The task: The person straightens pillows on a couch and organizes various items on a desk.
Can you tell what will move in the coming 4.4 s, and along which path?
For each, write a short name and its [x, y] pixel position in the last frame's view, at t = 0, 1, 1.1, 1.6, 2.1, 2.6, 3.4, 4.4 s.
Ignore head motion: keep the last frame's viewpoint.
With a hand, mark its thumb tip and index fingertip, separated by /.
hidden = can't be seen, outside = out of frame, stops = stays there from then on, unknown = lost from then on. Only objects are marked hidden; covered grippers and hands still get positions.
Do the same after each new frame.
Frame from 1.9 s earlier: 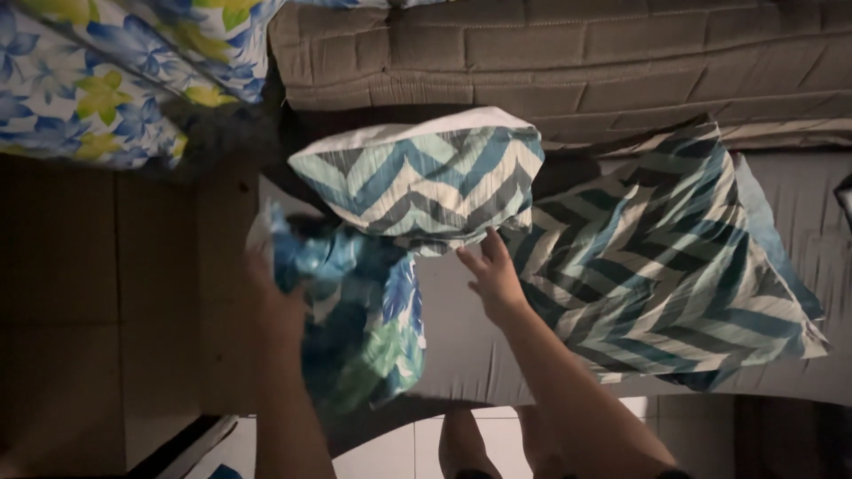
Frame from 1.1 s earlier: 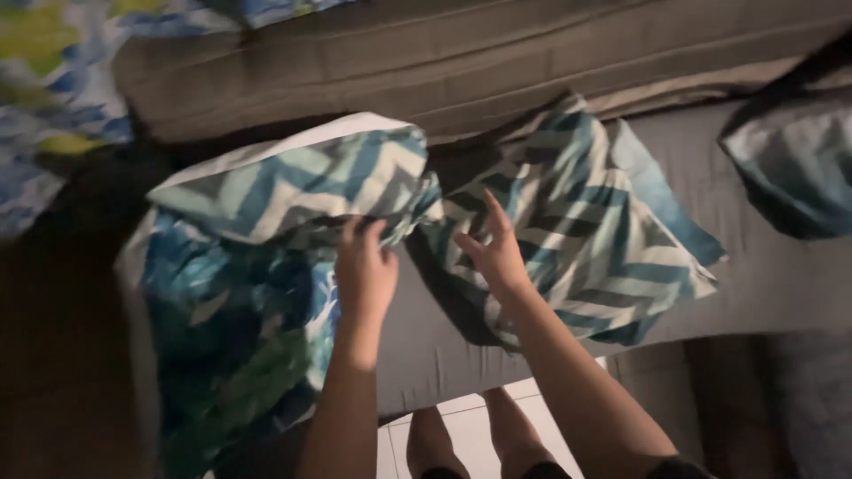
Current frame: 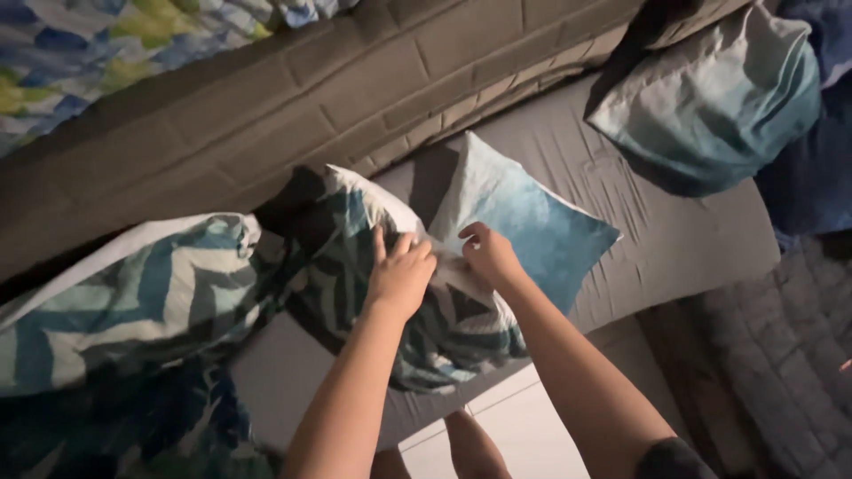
teal chevron pillow: [393, 293] [416, 289] [422, 286] [408, 258] [372, 188] [376, 178] [326, 197] [332, 208]
teal and white ombre pillow: [526, 226] [513, 222] [515, 221] [567, 224] [583, 217] [545, 229] [601, 271] [631, 368]
left hand: [421, 268]/[441, 245] [426, 262]/[438, 234] [434, 255]/[439, 233] [416, 215]/[404, 218] [320, 156]/[295, 181] [343, 198]/[318, 144] [412, 250]/[430, 221] [600, 359]/[560, 321]
right hand: [465, 250]/[460, 235] [557, 251]/[567, 256] [554, 248]/[554, 256] [586, 231]/[591, 224] [598, 221]/[623, 201] [530, 244]/[574, 217] [611, 308]/[649, 290] [717, 383]/[689, 364]

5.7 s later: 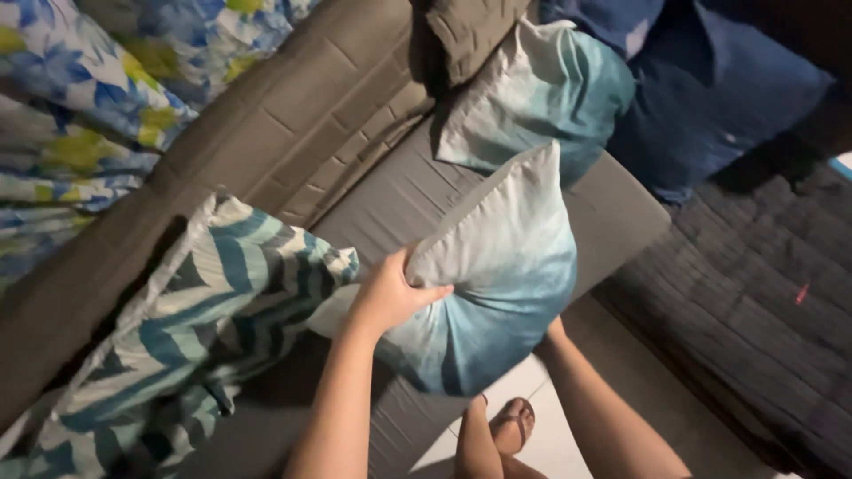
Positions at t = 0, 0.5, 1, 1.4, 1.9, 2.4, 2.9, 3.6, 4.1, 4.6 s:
teal and white ombre pillow: [479, 279] [379, 150] [379, 181] [355, 152] [378, 136] [360, 131] stops
teal and white ombre pillow: [535, 96] [535, 96] [535, 96] [535, 96] [535, 96] [535, 96] [535, 96] [585, 109] [575, 156] [542, 61]
left hand: [450, 291]/[432, 250] [386, 184]/[392, 160] [389, 191]/[395, 167] [343, 172]/[302, 101] [353, 149]/[333, 149] [356, 113]/[335, 63] [500, 128]/[509, 87] [530, 101]/[498, 65] [538, 90]/[529, 106] [554, 44]/[541, 53]
right hand: [536, 281]/[540, 275] [468, 229]/[468, 225] [434, 201]/[439, 191] [387, 178]/[413, 144] [407, 111]/[425, 55] [429, 150]/[444, 103] [566, 130]/[601, 114] [601, 116]/[601, 116] [636, 163]/[632, 164] [548, 123]/[550, 119]

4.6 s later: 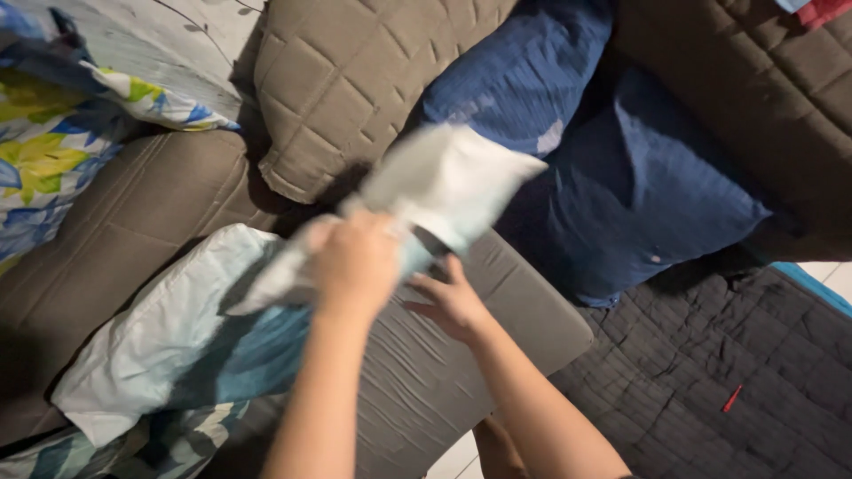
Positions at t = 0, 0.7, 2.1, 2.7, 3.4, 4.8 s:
teal and white ombre pillow: [406, 213] [374, 195] [361, 208] stops
navy blue pillow: [519, 77] [519, 77] [556, 75] [542, 61] [564, 80] hidden
navy blue pillow: [646, 193] [646, 193] [610, 217] [665, 178] [656, 196] [656, 196]
left hand: [397, 227]/[391, 226] [324, 172]/[322, 179] [530, 112]/[497, 97] [478, 81]/[456, 65] [548, 285]/[560, 235] outside
right hand: [422, 276]/[436, 249] [412, 255]/[427, 202] [662, 229]/[696, 208] [710, 181]/[732, 147] [632, 336]/[699, 317] outside

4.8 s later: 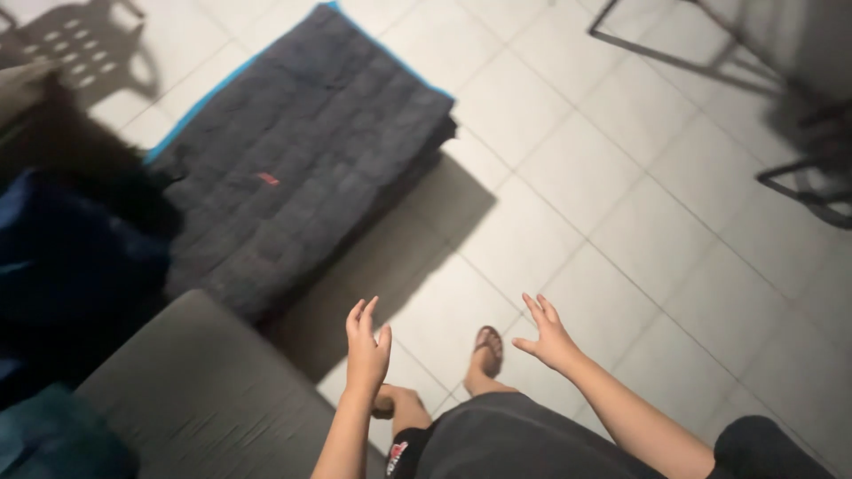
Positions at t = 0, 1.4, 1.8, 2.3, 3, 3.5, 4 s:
small red hair clip: [268, 178] [268, 178] [268, 178] [269, 179] [294, 139] outside outside
left hand: [387, 327]/[375, 300] [350, 168]/[336, 150] [294, 170]/[283, 160] [284, 185]/[268, 182] [296, 146]/[293, 139] [408, 8]/[409, 4] outside
right hand: [513, 345]/[524, 296] [437, 169]/[451, 128] [370, 140]/[378, 102] [359, 128]/[365, 105] [356, 86]/[365, 63] outside outside

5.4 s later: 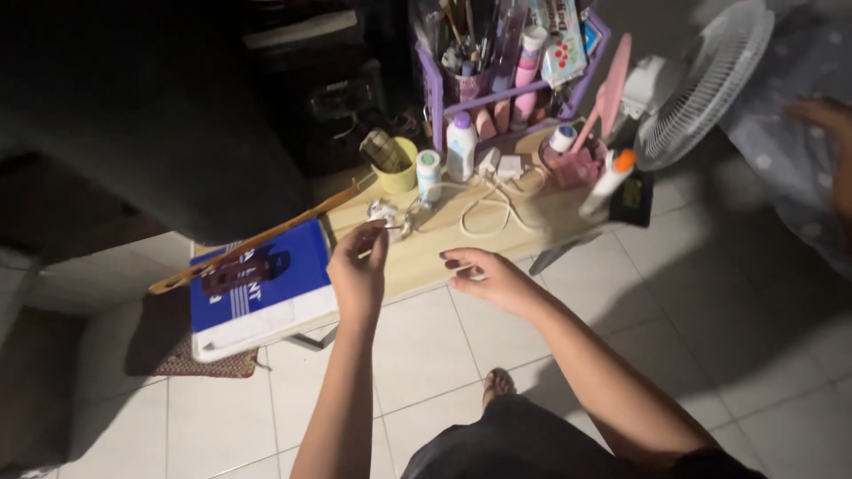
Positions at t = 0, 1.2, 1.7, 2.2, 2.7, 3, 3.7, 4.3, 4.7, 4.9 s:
white charger with cable: [490, 164] [492, 157] [491, 153] [514, 112] [468, 107] [430, 84] [478, 86] [452, 49] [488, 74] [481, 76]
left hand: [384, 234]/[381, 226] [411, 136]/[413, 134] [452, 139]/[455, 132] [461, 124]/[465, 122] [447, 141]/[478, 158] [423, 106]/[407, 93] [434, 69]/[484, 93] [477, 74]/[467, 96] [466, 44]/[489, 91] [439, 52]/[469, 87]
right hand: [453, 284]/[446, 258] [495, 178]/[503, 170] [490, 174]/[497, 167] [527, 129]/[527, 117] [471, 155]/[443, 119] [446, 153]/[442, 158] [463, 95]/[459, 90] [497, 102]/[497, 94] [487, 74]/[480, 81] [470, 86]/[459, 97]

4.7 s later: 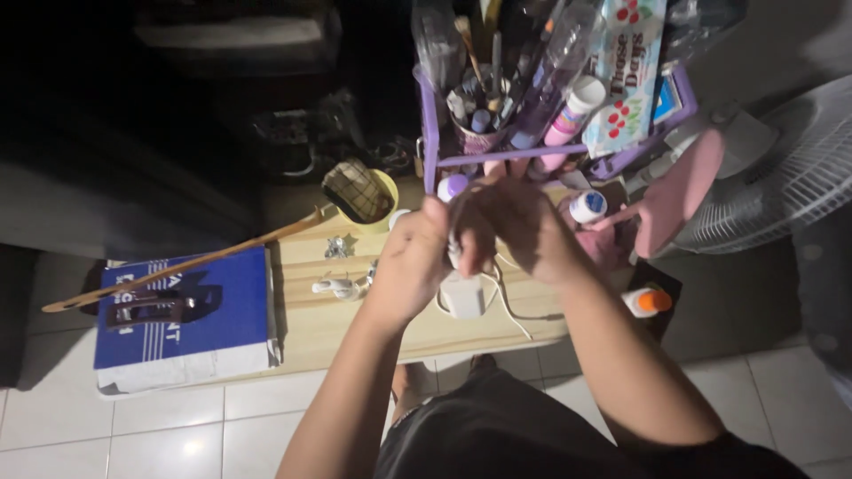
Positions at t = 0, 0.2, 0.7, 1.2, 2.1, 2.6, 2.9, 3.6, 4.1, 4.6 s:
white charger with cable: [462, 290] [461, 255] [397, 195] outside hidden hidden hidden hidden hidden hidden
white charger with cable: [509, 232] [509, 232] [509, 232] [509, 232] [509, 232] [509, 232] [514, 232] [513, 234] [537, 216] [483, 313]
left hand: [443, 206]/[471, 268] [407, 178]/[448, 232] [299, 157]/[360, 155] outside outside [477, 184]/[487, 116] [509, 258]/[521, 229] [494, 266]/[507, 245] [486, 189]/[502, 199] [472, 277]/[505, 288]
right hand: [486, 202]/[472, 207] [461, 196]/[443, 204] [394, 232]/[389, 144] [263, 15]/outside outside [498, 139]/[494, 83] [525, 221]/[531, 224] [511, 244]/[525, 230] [527, 252]/[558, 199] [537, 319]/[474, 272]

